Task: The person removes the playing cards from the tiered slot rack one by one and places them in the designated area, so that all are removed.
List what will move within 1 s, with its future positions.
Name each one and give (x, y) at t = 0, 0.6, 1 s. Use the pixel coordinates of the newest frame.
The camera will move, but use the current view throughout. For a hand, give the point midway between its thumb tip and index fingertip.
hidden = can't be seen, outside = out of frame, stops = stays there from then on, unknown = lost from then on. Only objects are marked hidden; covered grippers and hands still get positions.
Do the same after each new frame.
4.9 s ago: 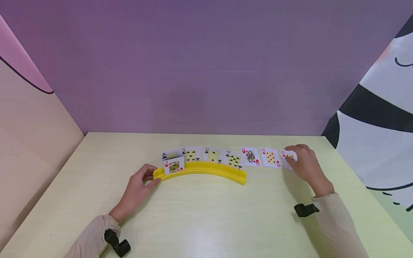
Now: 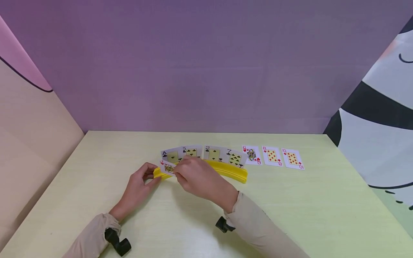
jack of hearts playing card: (170, 169) (170, 171) (180, 172)

